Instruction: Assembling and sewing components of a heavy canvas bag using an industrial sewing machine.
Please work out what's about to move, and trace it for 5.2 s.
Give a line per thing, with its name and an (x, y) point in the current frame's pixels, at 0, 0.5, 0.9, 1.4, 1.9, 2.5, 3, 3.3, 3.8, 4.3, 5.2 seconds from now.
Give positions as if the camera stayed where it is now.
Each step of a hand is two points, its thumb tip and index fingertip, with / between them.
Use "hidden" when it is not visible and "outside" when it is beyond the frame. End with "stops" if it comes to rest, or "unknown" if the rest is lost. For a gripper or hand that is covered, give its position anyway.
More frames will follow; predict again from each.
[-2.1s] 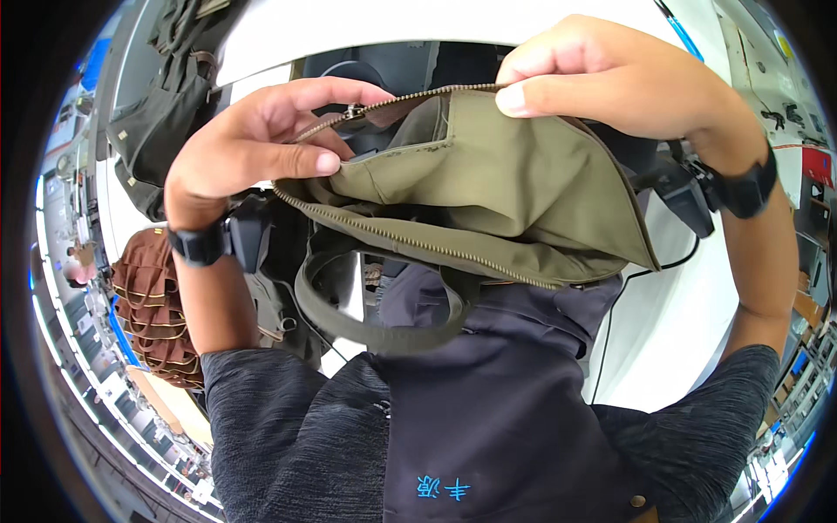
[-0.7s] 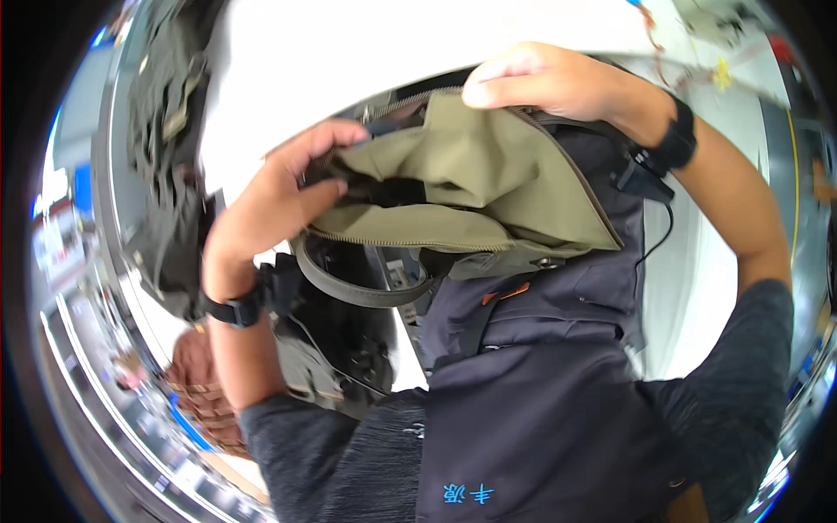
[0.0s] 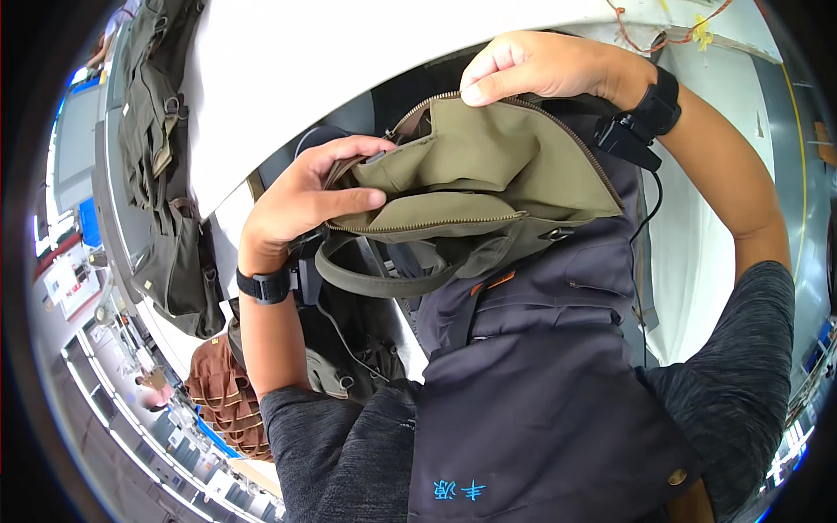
olive green canvas bag: (471, 190) (474, 188) (471, 187) (455, 185) (456, 186) (446, 203) (439, 201) (443, 197) (449, 191) (456, 192) (457, 191)
blue-handled thread snips: hidden hidden hidden hidden (458, 8) (416, 161) (407, 159) (410, 155) (423, 152) (432, 152) (438, 155)
left hand: (378, 198)/(391, 150) (408, 185)/(422, 147) (391, 169)/(411, 146) (389, 187)/(404, 154) (391, 192)/(405, 159) (400, 187)/(413, 154) (394, 192)/(410, 145) (384, 178)/(407, 144) (391, 179)/(410, 145) (396, 181)/(411, 146) (401, 179)/(410, 149)
right hand: (467, 98)/(471, 114) (472, 101)/(475, 115) outside outside outside (448, 167)/(440, 139) (445, 160)/(435, 132) (441, 158)/(427, 124) (443, 157)/(433, 121) (447, 166)/(440, 132) (451, 163)/(450, 123)

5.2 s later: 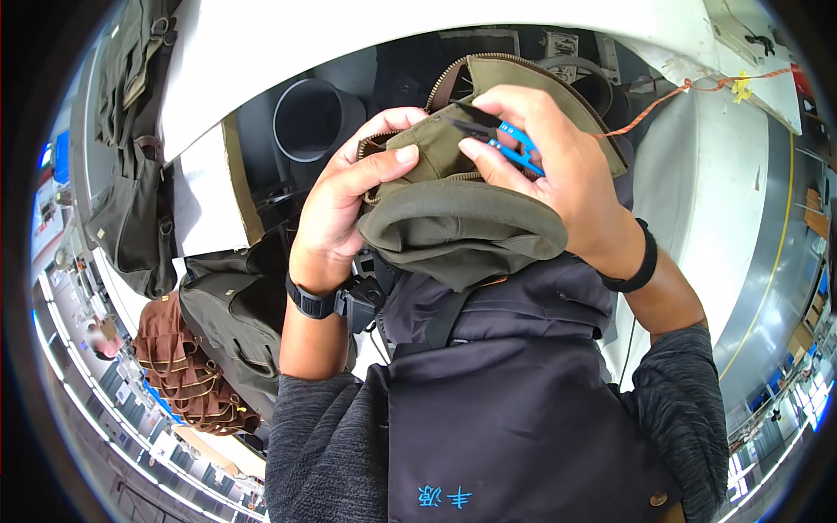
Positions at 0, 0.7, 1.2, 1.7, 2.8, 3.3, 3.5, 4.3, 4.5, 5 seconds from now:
blue-handled thread snips: (502, 137) (480, 151) (474, 149) (478, 147) (465, 150) (456, 153) (460, 153) (462, 148) (483, 123) (473, 156)
left hand: (410, 151)/(425, 119) (413, 155)/(427, 130) (413, 154)/(430, 131) (425, 156)/(434, 121) (412, 155)/(400, 131) (411, 155)/(398, 140) (411, 154)/(400, 140) (412, 153)/(401, 140) (420, 158)/(414, 148) (421, 158)/(411, 145)
right hand: (475, 145)/(489, 100) (455, 166)/(483, 154) (452, 164)/(485, 158) (452, 158)/(483, 158) (448, 164)/(482, 159) (445, 165)/(479, 163) (445, 163)/(477, 163) (449, 161)/(481, 161) (457, 142)/(488, 143) (460, 167)/(490, 165)

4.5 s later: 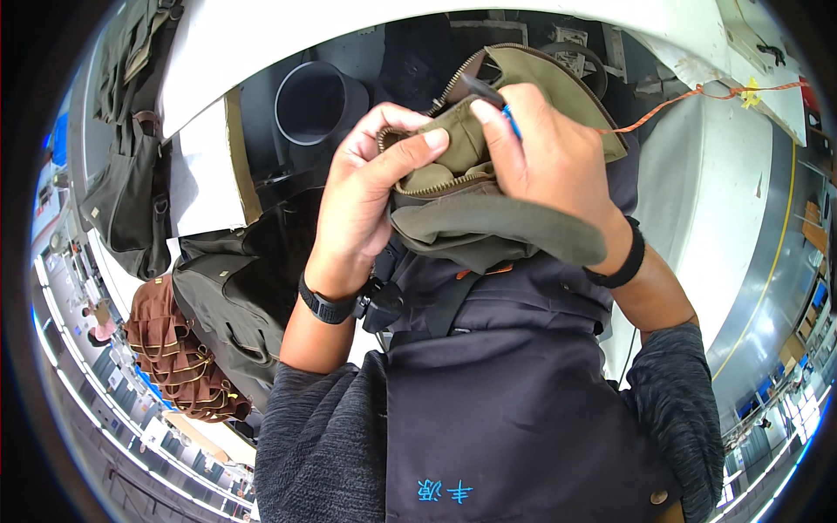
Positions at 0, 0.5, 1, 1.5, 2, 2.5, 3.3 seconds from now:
blue-handled thread snips: (498, 105) (486, 137) (487, 139) (481, 134) (483, 139) (497, 130) (496, 139)
left hand: (432, 136)/(425, 126) (432, 137)/(422, 123) (431, 138)/(421, 124) (433, 135)/(422, 122) (433, 137)/(430, 127) (430, 138)/(431, 114) (428, 142)/(440, 111)
right hand: (470, 123)/(502, 125) (472, 149)/(503, 148) (473, 149)/(502, 147) (471, 146)/(502, 145) (465, 149)/(492, 149) (469, 142)/(495, 139) (480, 146)/(510, 147)

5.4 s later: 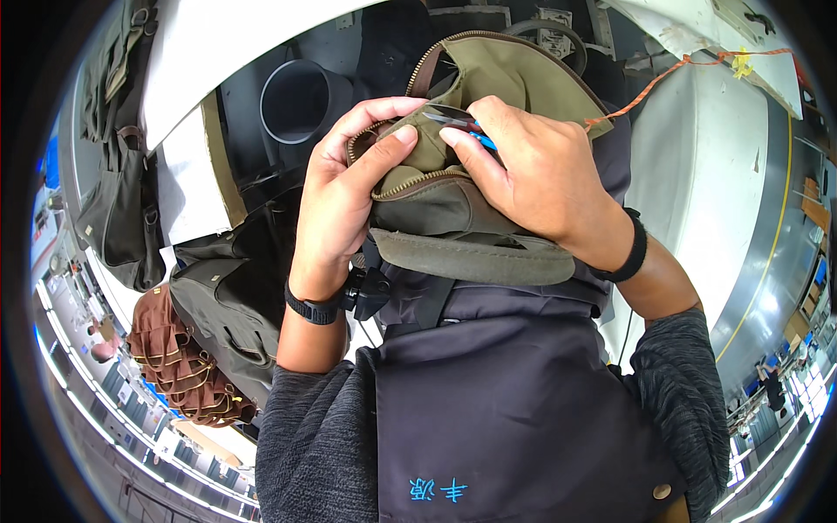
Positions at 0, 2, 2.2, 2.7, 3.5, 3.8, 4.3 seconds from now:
blue-handled thread snips: (468, 127) (465, 128) (463, 131) (468, 129) (480, 119) (469, 118) (487, 116)
right hand: (455, 138)/(489, 138) (452, 137)/(474, 127) (447, 140)/(470, 130) (451, 138)/(476, 131) (464, 127)/(497, 128) (456, 127)/(488, 126) (469, 121)/(498, 121)

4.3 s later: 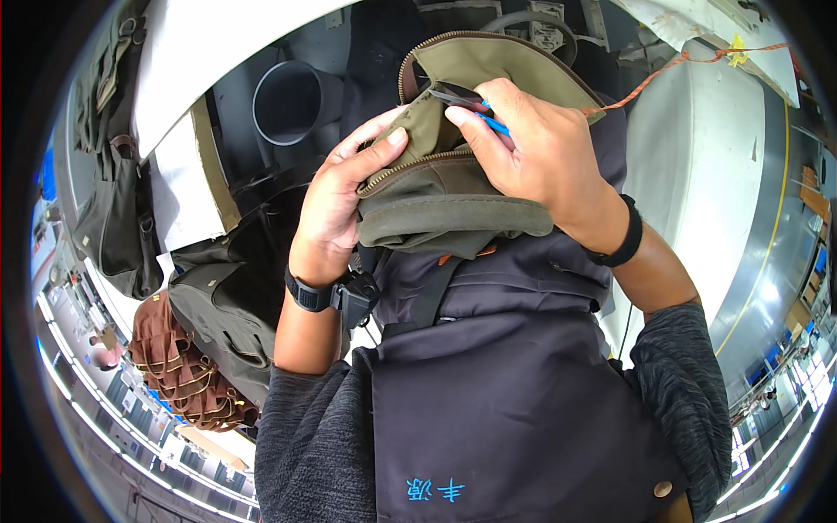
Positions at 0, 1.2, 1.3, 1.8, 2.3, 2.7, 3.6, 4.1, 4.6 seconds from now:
blue-handled thread snips: (476, 110) (471, 110) (472, 110) (462, 110) (480, 116) (478, 116) (480, 122) (529, 58) (486, 19)
left hand: (397, 130)/(417, 107) (393, 129)/(418, 108) (392, 129)/(417, 108) (393, 132)/(422, 112) (397, 132)/(422, 112) (398, 131)/(423, 111) (404, 135)/(429, 115) (416, 177)/(413, 130) (456, 232)/(435, 131)
right hand: (458, 116)/(488, 115) (455, 120)/(486, 118) (454, 119)/(486, 117) (452, 120)/(473, 111) (462, 125)/(485, 113) (458, 124)/(487, 119) (457, 129)/(485, 128) (471, 69)/(497, 68) (454, 45)/(472, 62)

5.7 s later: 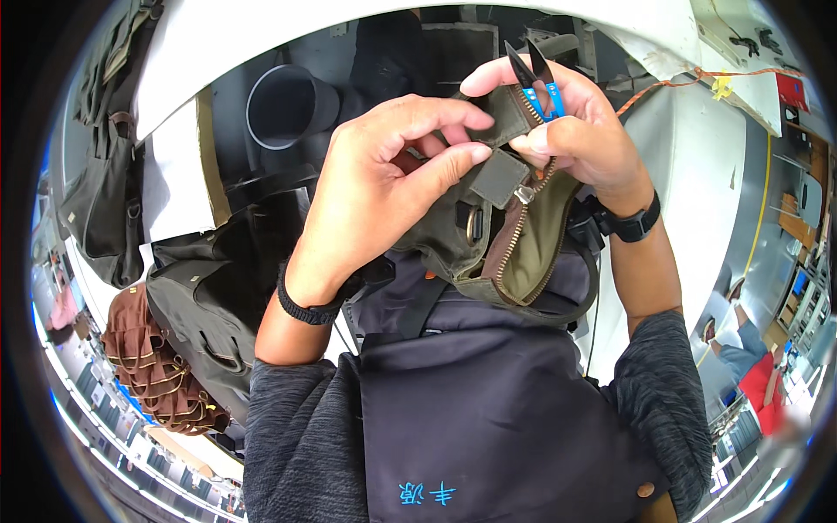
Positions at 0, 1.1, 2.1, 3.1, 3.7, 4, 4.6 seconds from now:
olive green canvas bag: (490, 209) (502, 192) (496, 186) (500, 176) (480, 165) (479, 167) (480, 158)
blue-handled thread snips: (539, 86) (576, 105) (575, 102) (587, 117) (577, 103) (577, 107) (579, 114)
left hand: (470, 153)/(482, 123) (498, 167)/(499, 146) (500, 171)/(500, 158) (501, 177)/(499, 174) (504, 262)/(467, 224) (506, 242)/(487, 230) (458, 211)/(460, 208)
right hand: (539, 139)/(473, 91) (579, 145)/(528, 121) (574, 136)/(531, 110) (575, 153)/(544, 124) (570, 109)/(537, 86) stops

